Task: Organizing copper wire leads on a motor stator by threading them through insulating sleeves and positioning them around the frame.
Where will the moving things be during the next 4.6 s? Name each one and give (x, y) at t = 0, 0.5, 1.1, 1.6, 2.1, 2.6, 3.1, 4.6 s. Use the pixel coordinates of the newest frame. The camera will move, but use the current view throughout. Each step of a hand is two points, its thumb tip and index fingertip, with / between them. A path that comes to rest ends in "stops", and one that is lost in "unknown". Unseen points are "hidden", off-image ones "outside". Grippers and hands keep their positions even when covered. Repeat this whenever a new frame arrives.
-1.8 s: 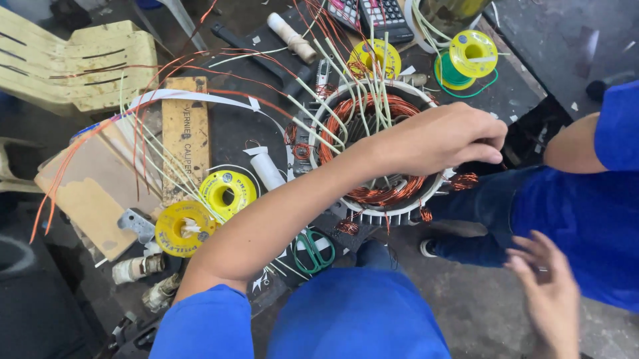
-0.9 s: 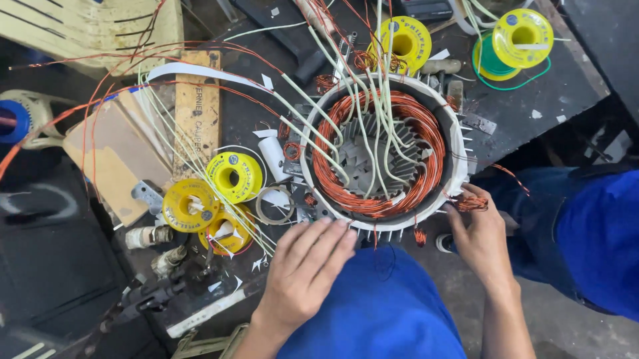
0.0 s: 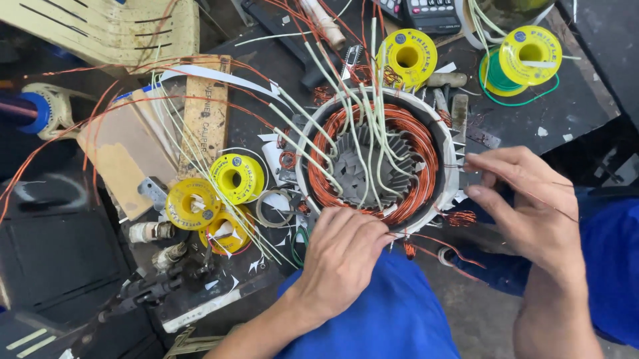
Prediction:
copper wire lead strands: (444, 245) (465, 247) (480, 261) (483, 273) (529, 250) (533, 236) (535, 231) (522, 270)
left hand: (394, 233)/(384, 235) (410, 228)/(403, 227) (418, 218)/(419, 221) (422, 219)/(419, 223) (420, 223)/(439, 202) (429, 219)/(425, 214) (422, 220)/(430, 214) (390, 229)/(384, 216)
right hand: (467, 187)/(471, 160) (446, 205)/(442, 199) (439, 220)/(434, 212) (421, 227)/(429, 223) (437, 229)/(439, 209) (446, 225)/(448, 216) (459, 233)/(442, 227) (441, 229)/(415, 216)

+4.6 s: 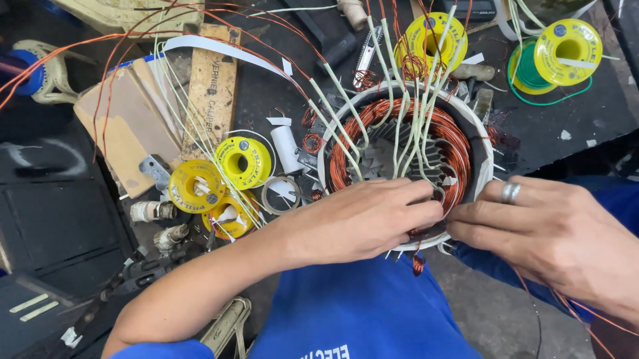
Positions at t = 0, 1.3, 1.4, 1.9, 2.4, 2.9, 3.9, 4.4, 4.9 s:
copper wire lead strands: (564, 299) (577, 251) (582, 249) (585, 265) (604, 254) (626, 269) outside outside (483, 200)
left hand: (420, 240)/(416, 227) (436, 236)/(455, 219) (439, 234)/(458, 219) (453, 222)/(466, 217) (459, 219)/(465, 209) (469, 213)/(462, 206) (465, 206)/(465, 200) (463, 205)/(450, 202) (465, 205)/(453, 207)
right hand: (482, 250)/(448, 229) (504, 249)/(491, 239) (507, 246)/(494, 239) (493, 241)/(496, 236) (489, 232)/(496, 220) (519, 232)/(523, 224) (510, 205)/(480, 195) (472, 201)/(489, 203) (483, 195)/(491, 198)

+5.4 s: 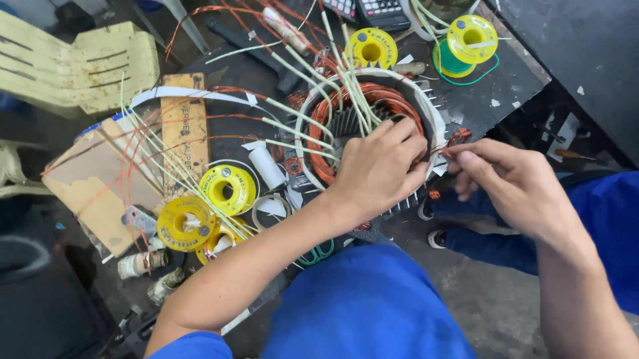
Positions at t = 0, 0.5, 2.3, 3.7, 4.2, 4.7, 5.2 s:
long pale green insulating sleeve: hidden hidden hidden (215, 217) (240, 245) (372, 312) (458, 135)
copper wire lead strands: (442, 152) (441, 206) (438, 221) stops
left hand: (428, 162)/(411, 158) (436, 188)/(421, 185) (353, 197)/(357, 184) (269, 246)/(271, 254) (321, 292)/(319, 295) outside (449, 234)/(451, 222)
right hand: (464, 156)/(445, 157) (446, 140)/(435, 129) unknown

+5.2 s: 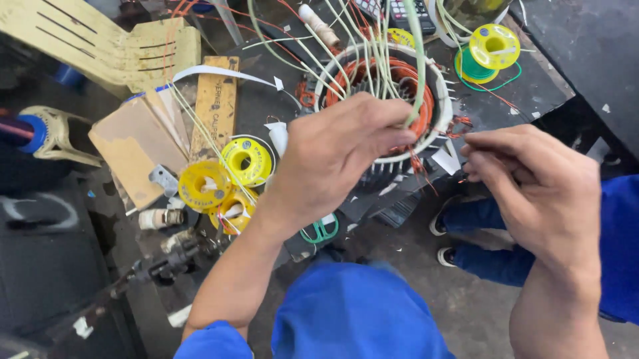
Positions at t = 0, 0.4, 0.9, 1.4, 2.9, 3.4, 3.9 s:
long pale green insulating sleeve: (417, 45) (289, 21) (230, 88) (254, 130) (248, 192) (261, 132) (239, 204)
copper wire lead strands: (423, 177) (422, 178) (418, 188) (415, 184) (417, 168) (424, 181) (418, 145)
left hand: (411, 144)/(410, 126) (382, 136)/(382, 117) (377, 149)/(380, 139) (378, 160)/(385, 153) (404, 142)/(405, 135) (407, 145)/(401, 142) (408, 131)/(404, 130)
right hand: (475, 153)/(468, 142) (420, 163)/(421, 147) (404, 169)/(403, 155) (398, 166)/(401, 153) (417, 150)/(422, 142) (431, 145)/(424, 149) (419, 142)/(418, 132)

